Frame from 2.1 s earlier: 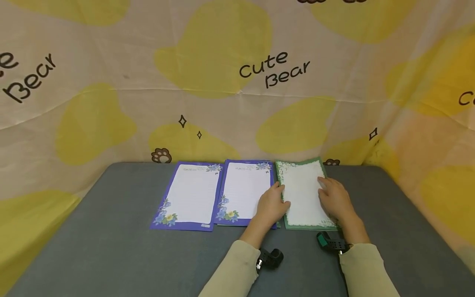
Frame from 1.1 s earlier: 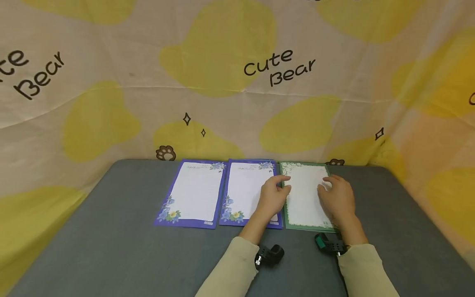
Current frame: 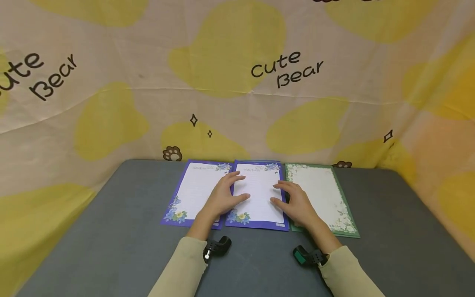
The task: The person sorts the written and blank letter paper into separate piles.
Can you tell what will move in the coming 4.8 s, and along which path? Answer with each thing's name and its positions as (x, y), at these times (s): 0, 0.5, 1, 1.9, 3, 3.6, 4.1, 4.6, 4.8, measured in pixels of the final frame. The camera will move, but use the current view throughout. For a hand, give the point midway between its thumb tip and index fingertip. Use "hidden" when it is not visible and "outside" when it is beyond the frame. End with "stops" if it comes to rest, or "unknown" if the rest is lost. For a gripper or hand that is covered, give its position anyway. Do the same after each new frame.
left hand: (245, 188) (247, 197) (247, 195) (246, 196) (247, 197) (247, 192) (244, 185) (241, 181) (242, 182)
right hand: (270, 194) (268, 195) (268, 196) (266, 199) (267, 198) (276, 180) (274, 181) stops

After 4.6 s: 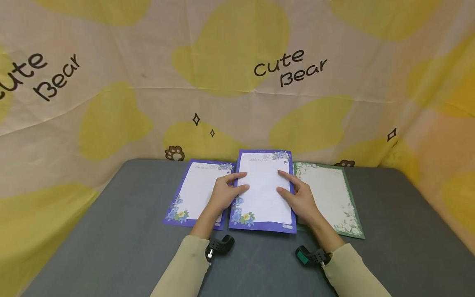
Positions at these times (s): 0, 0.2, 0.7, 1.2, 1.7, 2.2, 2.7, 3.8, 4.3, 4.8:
purple floral letter paper: (263, 190) (263, 189) (256, 183) (226, 175) (206, 175) (202, 181) (201, 189) (203, 194) (198, 192) (198, 192)
left hand: (245, 180) (245, 181) (238, 173) (209, 165) (191, 164) (184, 171) (184, 179) (181, 182) (191, 177) (239, 183)
right hand: (275, 180) (274, 180) (272, 176) (248, 166) (224, 165) (219, 175) (219, 185) (218, 192) (232, 183) (266, 187)

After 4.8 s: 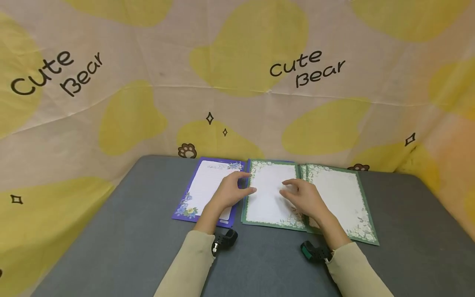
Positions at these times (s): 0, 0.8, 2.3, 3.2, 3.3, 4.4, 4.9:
green-bordered letter paper: (273, 193) (273, 193) (278, 192) (282, 187) (282, 185) (300, 179) (328, 174)
left hand: (251, 183) (260, 194) (261, 190) (256, 180) (256, 179) (275, 172) (303, 166)
right hand: (278, 187) (280, 192) (289, 180) (289, 175) (289, 174) (308, 170) (336, 165)

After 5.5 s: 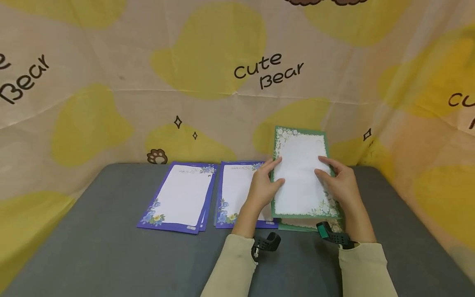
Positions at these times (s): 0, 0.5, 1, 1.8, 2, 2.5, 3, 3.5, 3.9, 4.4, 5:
green-bordered letter paper: (303, 173) (307, 181) (304, 190) (302, 195) stops
left hand: (281, 168) (286, 175) (282, 182) (281, 189) (281, 188) (283, 187) (272, 182) (238, 187) (235, 194) stops
right hand: (315, 163) (322, 172) (322, 181) (317, 187) (318, 186) (315, 183) (294, 180) (255, 190) (251, 196) stops

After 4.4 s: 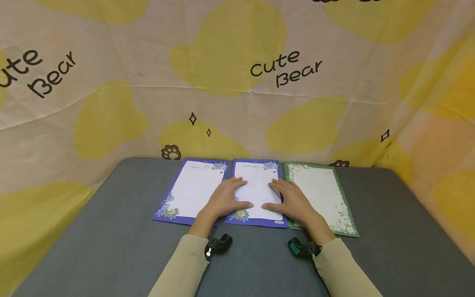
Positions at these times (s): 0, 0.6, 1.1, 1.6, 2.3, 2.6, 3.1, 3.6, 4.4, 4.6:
purple floral letter paper: (256, 192) (256, 194) (256, 194) (257, 192) (264, 188) (264, 186) (262, 185) (248, 182) (211, 179) (205, 179)
left hand: (247, 193) (248, 194) (244, 191) (245, 185) (245, 183) (239, 174) (241, 175) (227, 170) (191, 166) (184, 167)
right hand: (264, 195) (264, 195) (266, 191) (278, 173) (275, 173) (275, 171) (274, 173) (270, 173) (232, 172) (225, 173)

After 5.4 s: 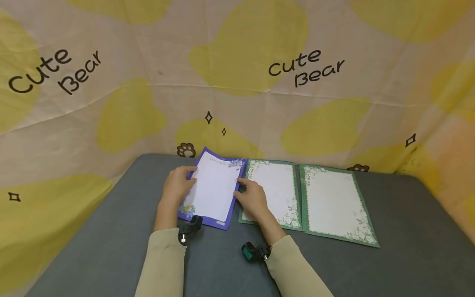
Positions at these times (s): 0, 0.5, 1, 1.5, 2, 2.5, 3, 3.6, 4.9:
left hand: (192, 173) (187, 176) (189, 175) (216, 169) (250, 182) (258, 189) (258, 192) (257, 191) (254, 183)
right hand: (233, 186) (233, 182) (223, 185) (245, 183) (280, 187) (280, 191) (279, 192) (283, 187) (283, 182)

